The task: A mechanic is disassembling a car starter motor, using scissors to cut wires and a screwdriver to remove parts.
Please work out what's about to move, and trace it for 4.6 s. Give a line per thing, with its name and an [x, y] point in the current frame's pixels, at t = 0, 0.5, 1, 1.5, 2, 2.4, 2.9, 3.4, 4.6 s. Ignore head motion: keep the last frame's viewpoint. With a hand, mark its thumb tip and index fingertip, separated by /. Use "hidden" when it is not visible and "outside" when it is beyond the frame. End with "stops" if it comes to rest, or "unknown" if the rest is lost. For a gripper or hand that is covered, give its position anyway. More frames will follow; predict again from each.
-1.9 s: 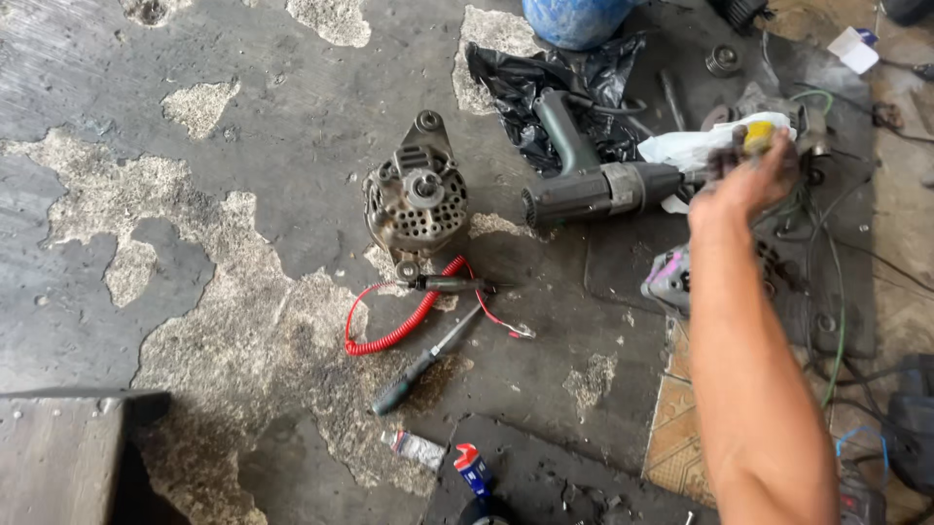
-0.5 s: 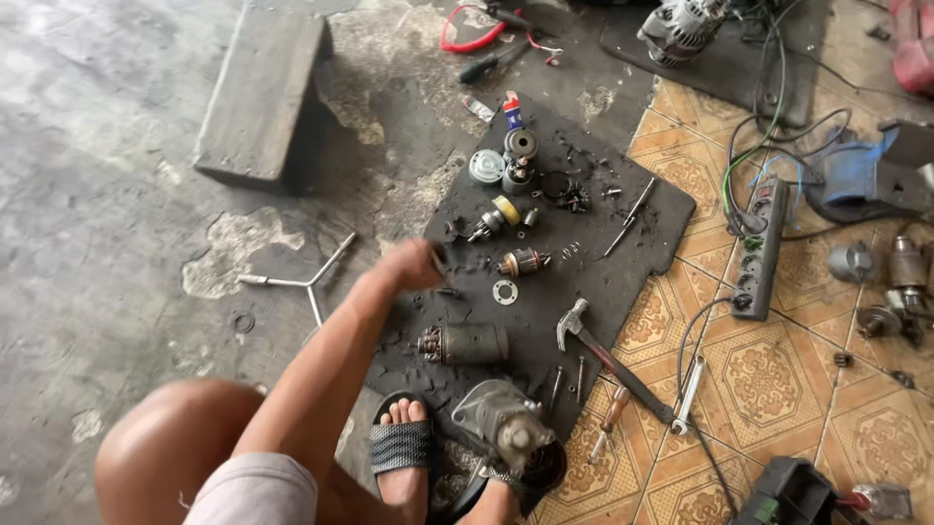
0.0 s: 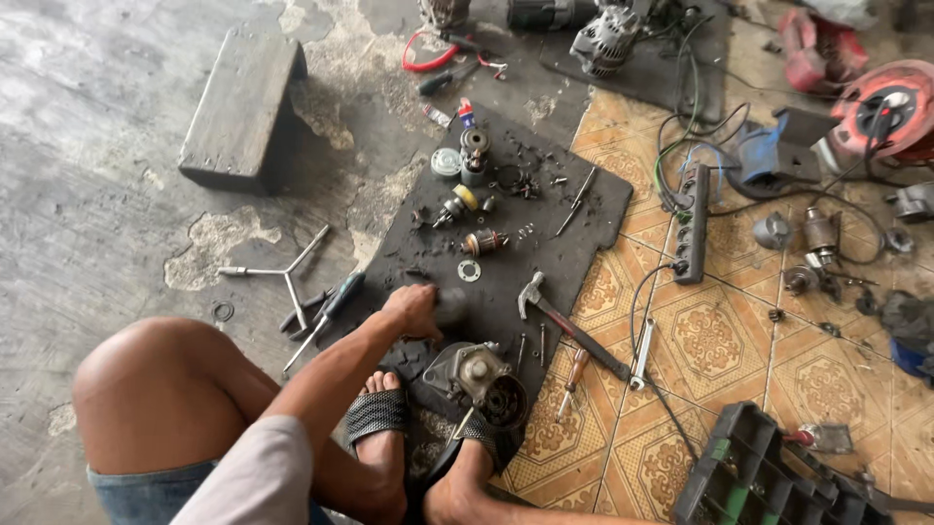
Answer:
yellow-handled flat screwdriver: hidden outside [722, 482] [698, 472] [691, 441] [675, 440] [637, 391] [627, 367] [663, 376]
cylindrical starter motor body with cable: [441, 306] [488, 273] [519, 326] [549, 319] [570, 326] [554, 321] [529, 304] [528, 298] [536, 283]
left hand: [446, 346]/[432, 308] [503, 277]/[500, 283] [503, 283]/[549, 302] [557, 260]/[586, 307] [581, 280]/[603, 323] [567, 278]/[582, 313] [536, 255]/[564, 293] [534, 251]/[535, 273] [526, 233]/[582, 264]

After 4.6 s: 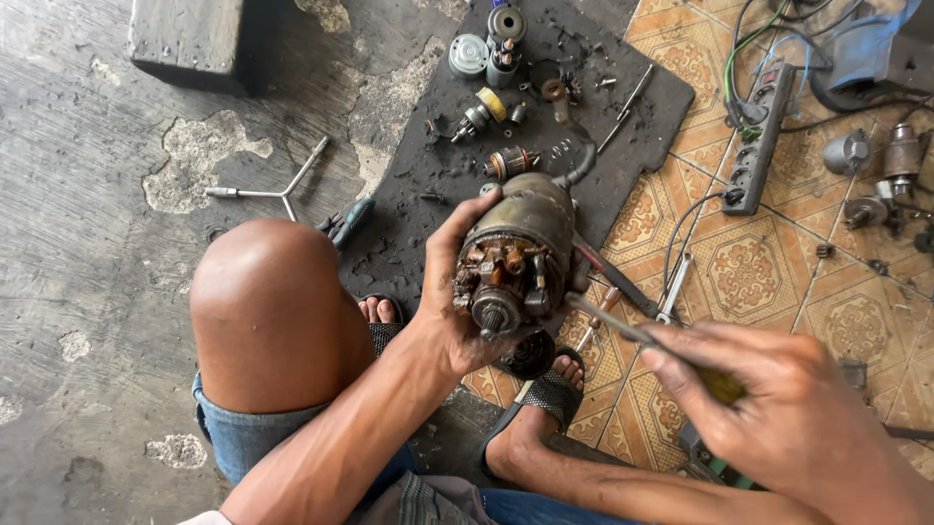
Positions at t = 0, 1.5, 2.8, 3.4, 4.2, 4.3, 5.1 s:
yellow-handled flat screwdriver: [680, 359] [622, 353] [525, 337] [512, 363] [733, 385] [770, 397] [700, 392]
cylindrical starter motor body with cable: [518, 255] [527, 258] [513, 242] [507, 246] [581, 291] [596, 310] [592, 408]
left hand: [498, 202]/[574, 230] [493, 197]/[550, 220] [467, 198]/[517, 218] [472, 200]/[479, 218] [501, 253]/[515, 232] [508, 275]/[528, 256] [584, 503]/[625, 429]
right hand: [654, 380]/[648, 346] [601, 353]/[588, 343] [522, 358]/[511, 374] [515, 377]/[510, 403] [577, 362]/[693, 346] [599, 388]/[733, 369] [602, 476]/[675, 386]

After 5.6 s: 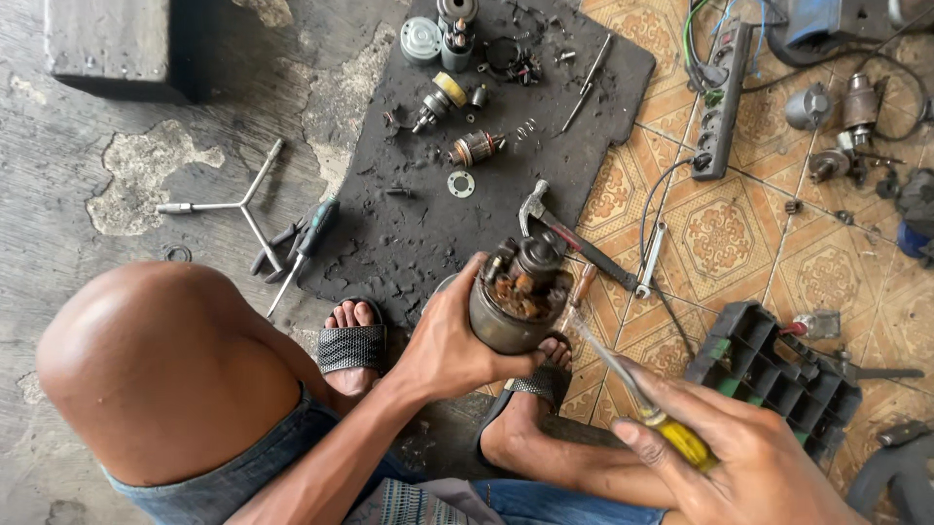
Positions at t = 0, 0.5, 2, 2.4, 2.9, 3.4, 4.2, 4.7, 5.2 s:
yellow-handled flat screwdriver: [652, 414] [637, 410] [606, 416] [608, 421] [585, 409] [560, 410] [617, 397] [497, 190] [443, 177]
cylindrical starter motor body with cable: [520, 295] [517, 291] [509, 290] [519, 298] [515, 290] [517, 287] [499, 273] [473, 254] [512, 279]
left hand: [539, 366]/[512, 277] [540, 356]/[500, 263] [519, 342]/[495, 252] [516, 351]/[501, 256] [509, 347]/[494, 250] [508, 339]/[495, 248] [510, 327]/[478, 237] [494, 310]/[453, 224] [491, 365]/[463, 255]
right hand: [633, 448]/[630, 375] [618, 426]/[585, 372] [588, 418]/[548, 367] [592, 415]/[550, 385] [570, 406]/[532, 376] [558, 410]/[520, 378] [587, 386]/[569, 387] [526, 228]/[519, 199] [512, 324]/[549, 254]

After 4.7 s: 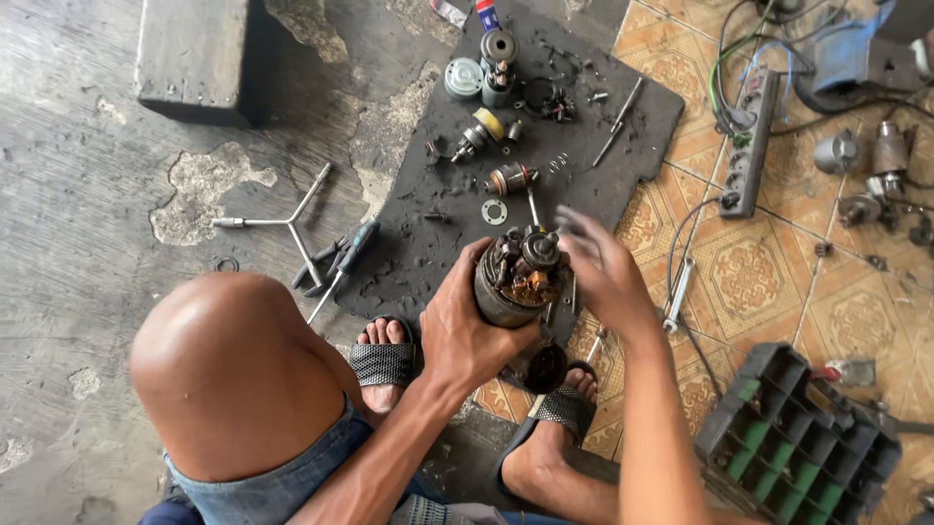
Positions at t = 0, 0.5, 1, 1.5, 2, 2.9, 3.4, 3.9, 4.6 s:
yellow-handled flat screwdriver: [534, 219] [479, 203] stops
cylindrical starter motor body with cable: [518, 277] [556, 303] [573, 347] [561, 347] [565, 344] [552, 358] [560, 362] [557, 361] [564, 357]
left hand: [535, 332]/[500, 248] [534, 384]/[512, 277] [606, 425]/[554, 282] [591, 405]/[535, 313] [591, 399]/[539, 311] [532, 321]/[530, 312] [545, 335]/[542, 312] [542, 335]/[542, 317] [542, 332]/[540, 326]
right hand: [568, 255]/[559, 228] [554, 346]/[589, 282] [605, 395]/[605, 319] [615, 390]/[623, 316] [621, 373]/[594, 328] [609, 359]/[589, 310] [622, 368]/[607, 311] [613, 372]/[598, 321] [614, 370]/[605, 328]

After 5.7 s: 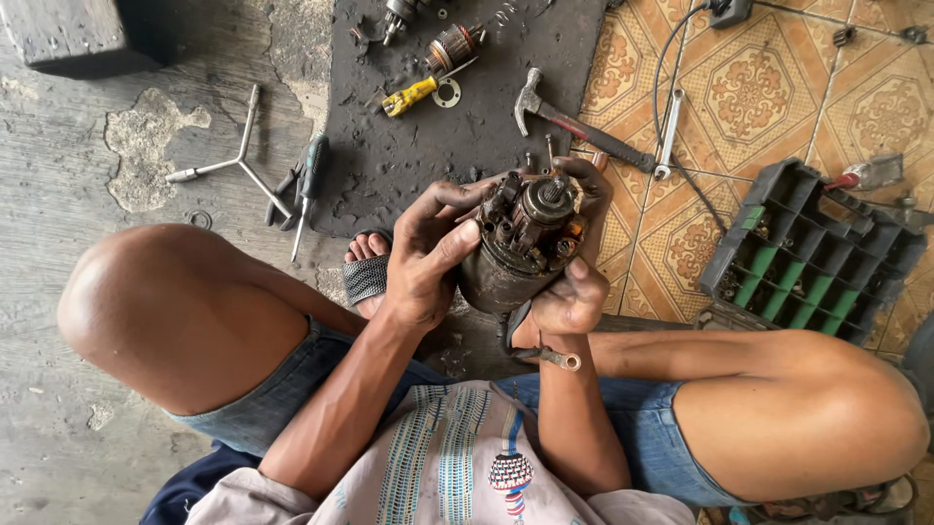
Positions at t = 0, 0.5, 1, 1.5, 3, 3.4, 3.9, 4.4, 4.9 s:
cylindrical starter motor body with cable: [521, 245] [510, 229] [357, 213] [355, 135] [389, 171] stops
left hand: [477, 231]/[479, 211] [473, 223]/[480, 178] [402, 208]/[366, 194] [396, 145]/[332, 126] [430, 176]/[368, 152] [428, 173]/[366, 150] [425, 171]/[366, 152] [424, 171]/[367, 153] [420, 176]/[367, 161]
right hand: [570, 276]/[575, 174] [580, 224]/[585, 165] [443, 237]/[433, 160] [653, 164]/[649, 137] [815, 46]/[813, 67] [700, 185]/[699, 159] [581, 213]/[580, 192] [594, 214]/[592, 193] [599, 215]/[590, 180]

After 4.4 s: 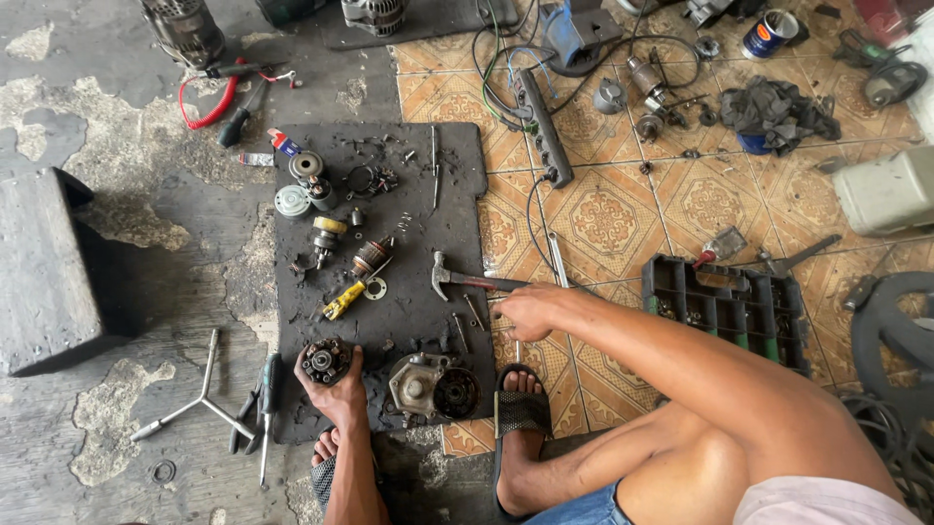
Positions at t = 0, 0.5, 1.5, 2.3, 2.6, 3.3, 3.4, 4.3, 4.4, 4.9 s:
right hand: [508, 345]/[504, 328] [509, 345]/[496, 320] [511, 342]/[504, 328] [510, 343]/[509, 329] [505, 344]/[501, 323] [494, 340]/[487, 316] [503, 342]/[495, 325] [511, 343]/[506, 329] stops

